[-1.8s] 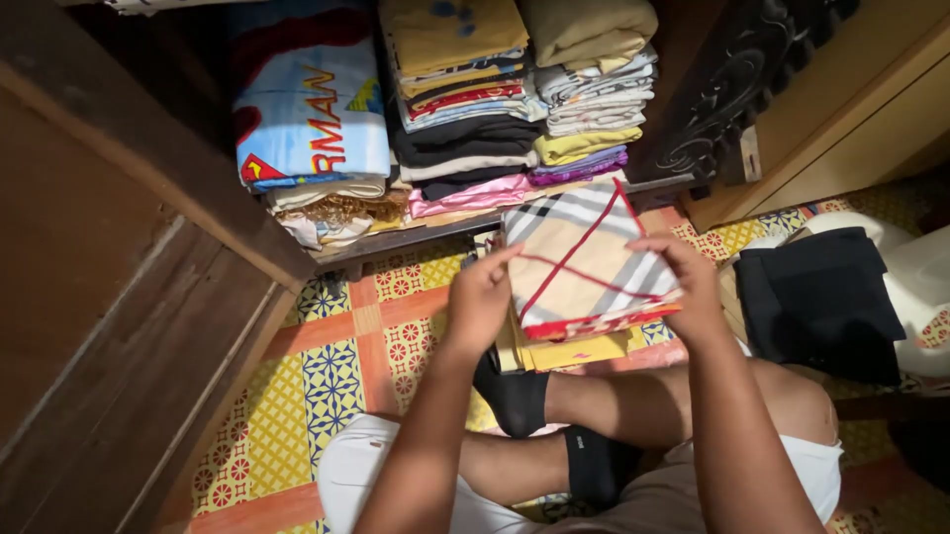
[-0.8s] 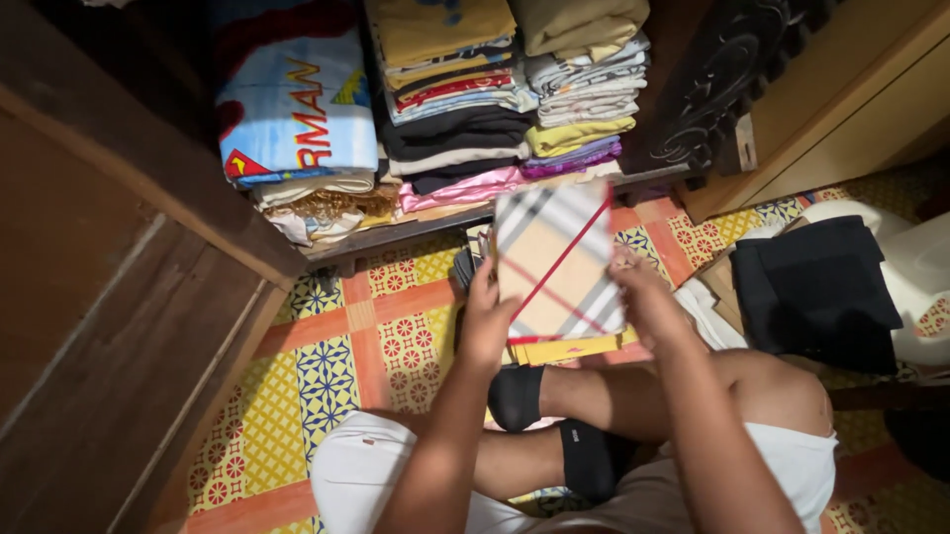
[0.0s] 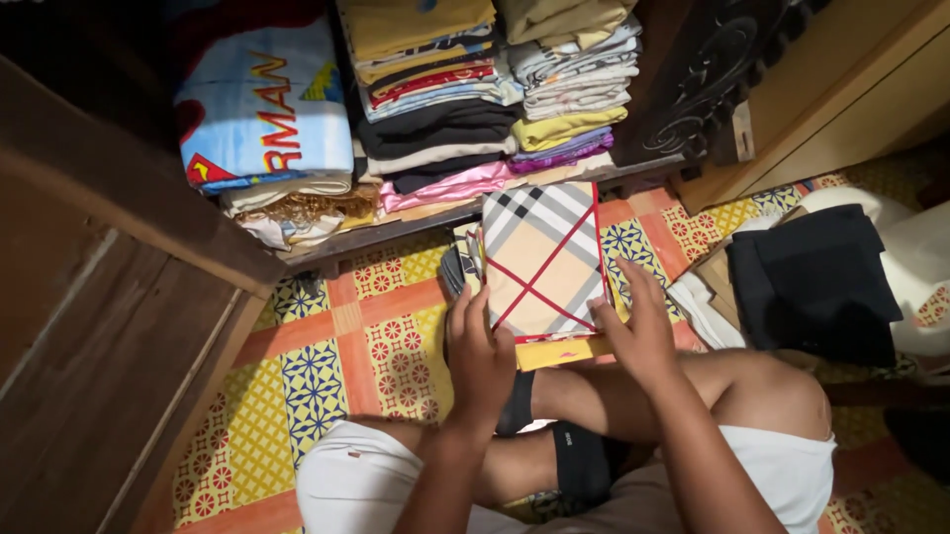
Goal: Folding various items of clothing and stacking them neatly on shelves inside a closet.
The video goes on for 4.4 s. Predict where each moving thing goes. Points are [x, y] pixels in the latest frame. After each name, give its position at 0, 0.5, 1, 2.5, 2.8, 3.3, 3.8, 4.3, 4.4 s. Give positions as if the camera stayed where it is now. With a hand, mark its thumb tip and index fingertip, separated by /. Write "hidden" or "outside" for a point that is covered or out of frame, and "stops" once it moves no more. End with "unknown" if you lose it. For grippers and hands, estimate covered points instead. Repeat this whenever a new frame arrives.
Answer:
folded beige plaid cloth with red trim: [545, 261] [543, 259] [543, 259] [551, 259] [557, 270] [553, 277] [566, 231] [543, 255] [545, 256]
left hand: [499, 329]/[486, 287] [543, 283]/[530, 244] [543, 281]/[529, 242] [529, 310]/[524, 295] [540, 327]/[520, 323] [539, 336]/[532, 307] [538, 299]/[522, 249] [524, 302]/[500, 279] [525, 298]/[503, 282]
right hand: [598, 301]/[618, 255] [544, 283]/[541, 239] [542, 280]/[540, 237] [603, 292]/[614, 279] [608, 298]/[597, 294] [596, 313]/[594, 282] [613, 270]/[616, 234] [582, 284]/[589, 262] [583, 283]/[589, 264]

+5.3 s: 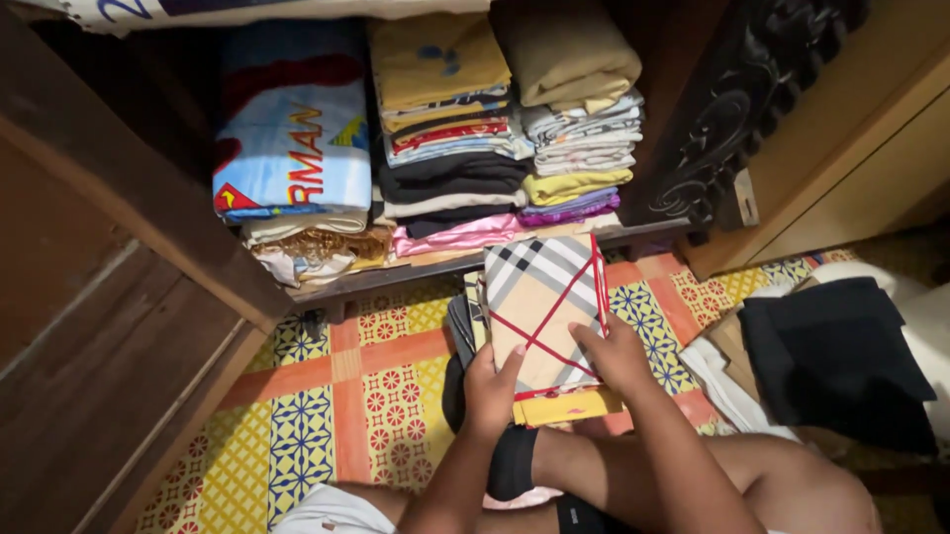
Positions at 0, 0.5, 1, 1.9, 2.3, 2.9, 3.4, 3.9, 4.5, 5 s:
folded beige plaid cloth with red trim: [545, 314] [546, 317] [547, 319] [547, 320] [547, 321] [540, 316] [493, 164] [449, 88] [455, 52] [443, 54]
left hand: [530, 346]/[523, 357] [529, 348]/[519, 362] [526, 361]/[515, 369] [529, 363]/[519, 370] [530, 364]/[519, 369] [512, 380]/[490, 336] [450, 241]/[429, 185] [408, 113]/[384, 76] [414, 38]/[402, 20] [416, 68]/[400, 41]
right hand: [572, 330]/[579, 330] [567, 333]/[576, 333] [567, 337]/[578, 334] [569, 338]/[580, 335] [568, 341]/[579, 337] [581, 350]/[584, 318] [547, 212]/[554, 174] [499, 110]/[508, 68] [503, 26]/[506, 6] [486, 62]/[491, 28]

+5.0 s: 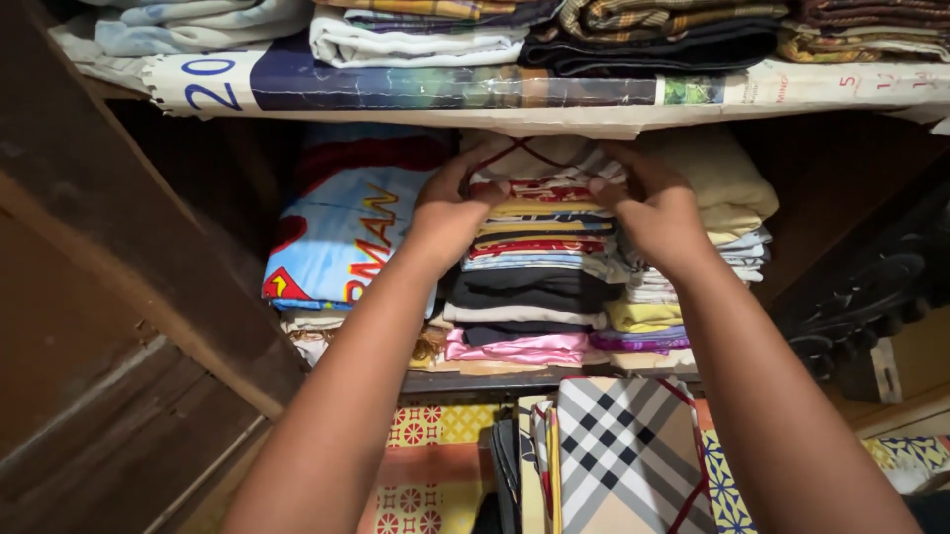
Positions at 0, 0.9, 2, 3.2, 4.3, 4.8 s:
left hand: [513, 183]/[498, 148] [529, 269]/[513, 213] outside/[625, 516] outside/[620, 520] stops
right hand: [593, 184]/[604, 148] [550, 259]/[564, 204] outside/[646, 516] outside outside outside

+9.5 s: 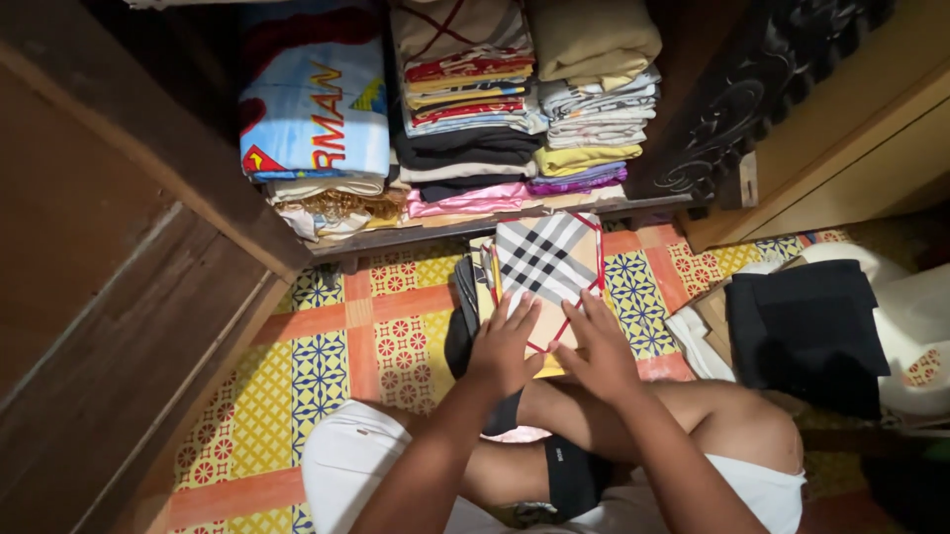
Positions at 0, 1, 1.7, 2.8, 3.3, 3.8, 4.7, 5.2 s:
folded beige plaid cloth with red trim: [551, 279] [551, 279] [551, 279] [551, 279] [556, 275] [561, 299] [592, 261] [630, 86]
left hand: [543, 357]/[539, 303] [518, 339]/[501, 308] [523, 349]/[514, 320] [514, 358]/[502, 335] [526, 330]/[517, 327] [543, 339]/[533, 325] [557, 313]/[538, 276] [592, 159]/[575, 117]
right hand: [551, 343]/[566, 301] [605, 332]/[620, 308] [594, 333]/[614, 304] [600, 329]/[617, 306] [599, 318]/[613, 310] [593, 328]/[606, 316] [620, 307]/[636, 264] [668, 139]/[689, 94]

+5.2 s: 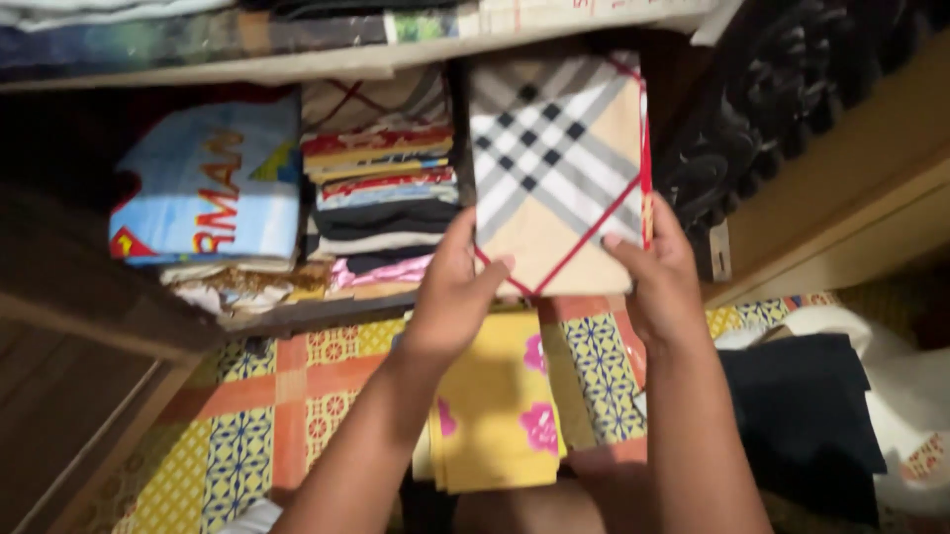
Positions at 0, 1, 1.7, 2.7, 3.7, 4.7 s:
folded beige plaid cloth with red trim: [560, 174] [557, 80] [552, 80] [533, 92] stops
left hand: [513, 259]/[498, 205] [517, 76]/[511, 80] [529, 113]/[527, 45] [501, 477]/[485, 420] [535, 448]/[503, 385] [528, 445]/[501, 384]
right hand: [605, 236]/[632, 181] [587, 66]/[626, 32] [576, 93]/[609, 59] [509, 449]/[538, 390] [549, 393]/[555, 373] [532, 409]/[549, 358]

